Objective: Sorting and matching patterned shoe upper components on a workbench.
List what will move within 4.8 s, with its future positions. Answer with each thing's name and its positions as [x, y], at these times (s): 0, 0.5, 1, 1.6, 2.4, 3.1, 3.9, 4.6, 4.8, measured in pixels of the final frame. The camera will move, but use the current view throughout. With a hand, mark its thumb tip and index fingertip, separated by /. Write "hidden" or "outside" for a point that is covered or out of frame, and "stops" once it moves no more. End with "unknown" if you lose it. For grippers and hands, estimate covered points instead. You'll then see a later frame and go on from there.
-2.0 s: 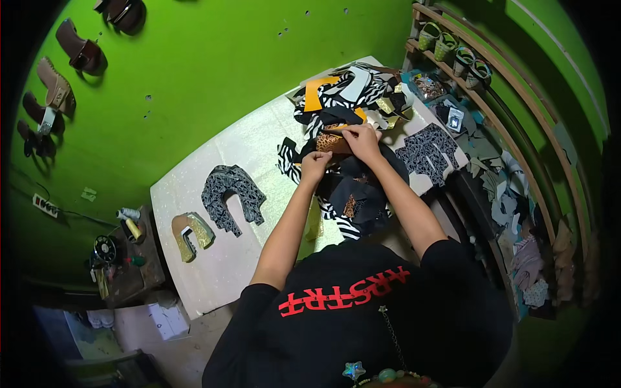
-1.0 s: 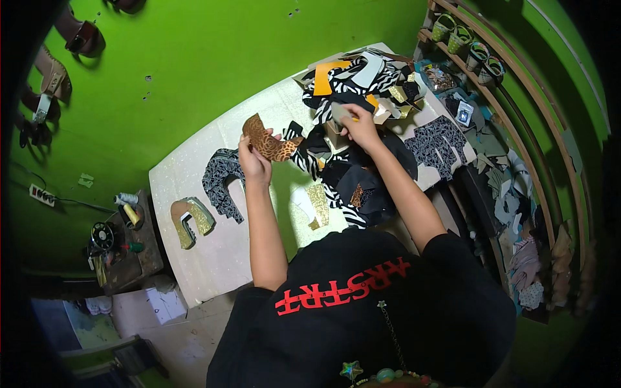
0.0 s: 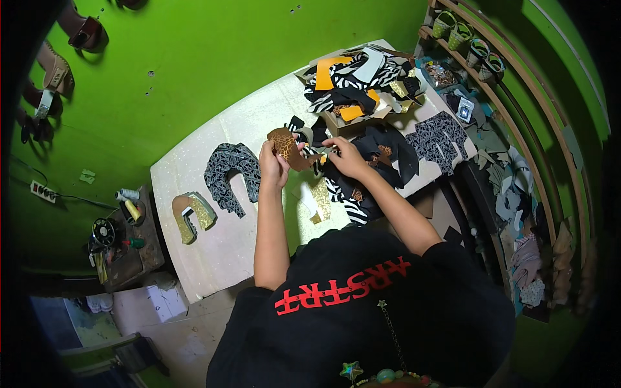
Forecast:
leopard-print shoe upper: [288, 148] [295, 170] [310, 198] [323, 199] [372, 140] stops
zebra-print shoe upper: hidden hidden hidden hidden hidden hidden [335, 167] [322, 168] [320, 163]
bunch of black shoe uppers: [361, 184] [361, 184] [361, 184] [360, 183] [376, 181] [380, 183] [378, 180] [371, 171] [368, 175]
left hand: [272, 142]/[286, 133] [277, 165]/[291, 155] [284, 201]/[288, 208] [319, 213]/[315, 204] [332, 172]/[334, 171] [339, 179]/[334, 180] [334, 171]/[330, 175] [311, 159]/[310, 164] [305, 157]/[307, 161]
right hand: [328, 157]/[325, 144] [316, 203]/[312, 180] [328, 186]/[328, 179] [350, 214]/[359, 203] [380, 153]/[388, 143] [352, 180]/[337, 167] [354, 173]/[347, 161] [376, 160]/[372, 149] [356, 169]/[357, 156]

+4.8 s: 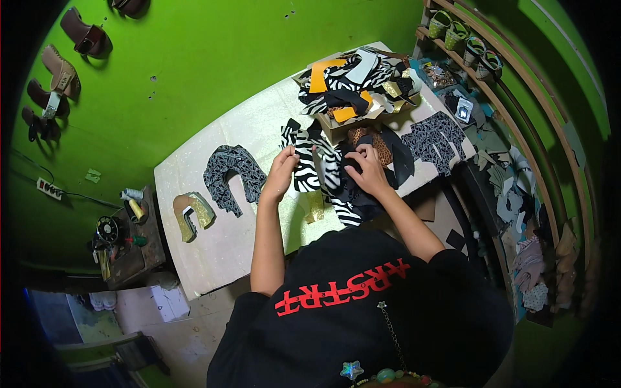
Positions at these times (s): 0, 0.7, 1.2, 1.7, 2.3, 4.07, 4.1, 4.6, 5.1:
zebra-print shoe upper: [312, 163] [249, 151] [236, 171] [245, 172] [270, 181] [274, 163] [275, 164] [289, 162] [294, 166]
gold glitter shoe upper: [312, 207] [312, 207] [312, 207] [301, 167] [298, 164] [314, 214] stops
white and grey shoe upper: hidden [304, 159] [298, 164] [317, 123] [325, 151] [349, 150] stops
bunch of black shoe uppers: [359, 175] [340, 180] stops
left hand: [297, 157]/[299, 160] [229, 166]/[235, 144] [219, 185]/[223, 163] [228, 183]/[235, 162] [271, 182]/[253, 160] [278, 178]/[279, 164] [276, 176]/[276, 160] [293, 167]/[293, 161] [298, 169]/[298, 169]
right hand: [350, 169]/[350, 156] [309, 171]/[310, 158] [311, 157]/[311, 149] [321, 116]/[317, 114] [329, 149]/[323, 146] [311, 142]/[309, 132] [311, 143]/[309, 131] [361, 86]/[367, 74] [363, 67]/[369, 65]

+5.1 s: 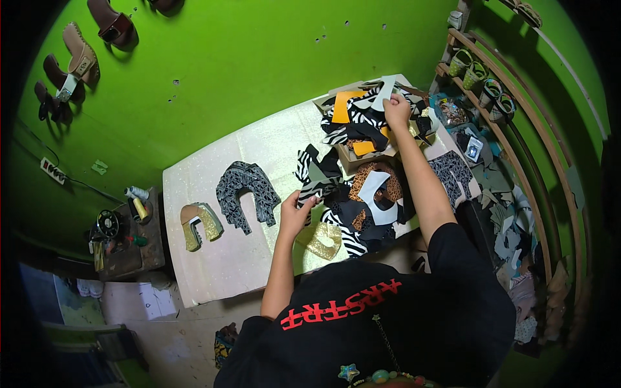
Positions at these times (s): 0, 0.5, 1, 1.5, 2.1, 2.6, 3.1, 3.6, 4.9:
zebra-print shoe upper: [310, 194] [318, 189] [319, 200] [323, 206] [313, 198] [276, 219] [207, 227] [200, 218] [198, 221]
zebra-print shoe upper: [375, 96] [382, 78] [390, 166] [385, 195] stops
white shoe upper: [384, 92] [404, 63] [390, 163] [376, 182] stops
left hand: [314, 198]/[313, 197] [317, 190]/[321, 190] [314, 191]/[315, 183] [316, 197]/[319, 190] [295, 201]/[300, 197] [266, 240]/[264, 233] [201, 247]/[196, 239] [196, 233]/[193, 229] [248, 231]/[243, 222]
right hand: [385, 102]/[391, 100] [417, 80]/[417, 79] [399, 171]/[400, 165] [397, 145]/[398, 139] [329, 193]/[329, 188] [291, 213]/[291, 204] [227, 227]/[222, 220] [216, 220]/[213, 213] [286, 209]/[285, 201]

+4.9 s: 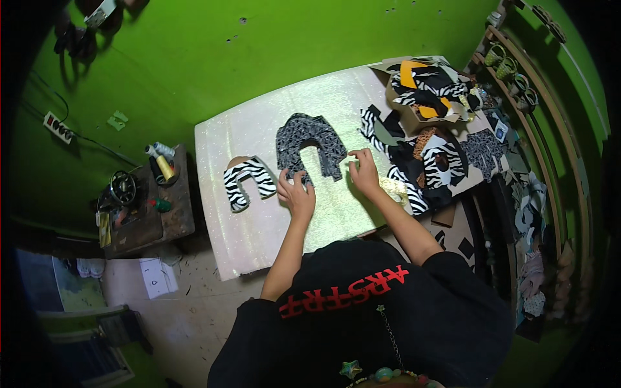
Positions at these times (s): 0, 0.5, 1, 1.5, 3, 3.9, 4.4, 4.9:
zebra-print shoe upper: [369, 122] [369, 120] [366, 116] [363, 121] [241, 167] [245, 169] stops
left hand: [308, 186]/[303, 176] [337, 190]/[334, 180] [341, 193]/[338, 183] [335, 186]/[332, 175] [233, 177]/[231, 176] [235, 178]/[234, 178] [254, 185]/[241, 177] [310, 179]/[297, 162]
right hand: [353, 163]/[352, 155] [368, 145]/[370, 130] [359, 130]/[373, 121] [358, 133]/[365, 133] [254, 163]/[259, 161] [257, 168]/[265, 166] [275, 175]/[274, 174] [354, 168]/[353, 167]

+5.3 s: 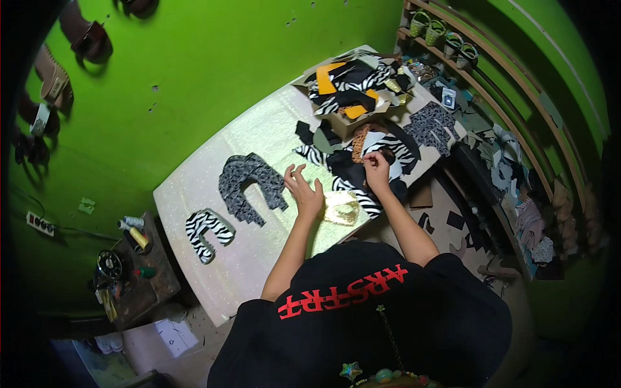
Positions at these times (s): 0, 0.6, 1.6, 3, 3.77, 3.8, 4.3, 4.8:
zebra-print shoe upper: [390, 148] [380, 153] [298, 167] [201, 223] stops
left hand: [316, 181]/[303, 167] [364, 173]/[358, 161] [292, 196]/[290, 193] [210, 250]/[194, 247] [221, 240]/[205, 228] [222, 240]/[205, 228] [242, 222]/[231, 210] [298, 194]/[299, 184]
right hand: [365, 160]/[365, 160] [392, 155]/[397, 143] [319, 162]/[319, 158] [227, 223]/[223, 212] [226, 235]/[213, 218] [226, 235]/[213, 217] [271, 205]/[263, 201] [326, 178]/[322, 167]

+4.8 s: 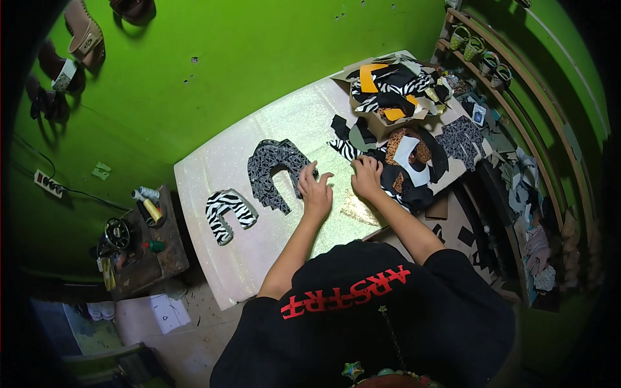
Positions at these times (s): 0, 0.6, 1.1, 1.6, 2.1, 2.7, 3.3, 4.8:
zebra-print shoe upper: [345, 149] [345, 149] [348, 151] [341, 150] [312, 170] [267, 209] [222, 204] [228, 203]
left hand: [328, 188]/[331, 178] [344, 171]/[342, 157] [342, 163]/[338, 144] [332, 154]/[327, 152] [307, 176]/[305, 171] [259, 217]/[259, 216] [222, 219]/[221, 218] [231, 215]/[220, 209]
right hand: [355, 176]/[354, 164] [359, 160]/[365, 144] [355, 163]/[360, 149] [357, 143]/[359, 140] [351, 149]/[356, 140] [275, 209]/[276, 205] [237, 202]/[238, 197] [264, 202]/[265, 201]

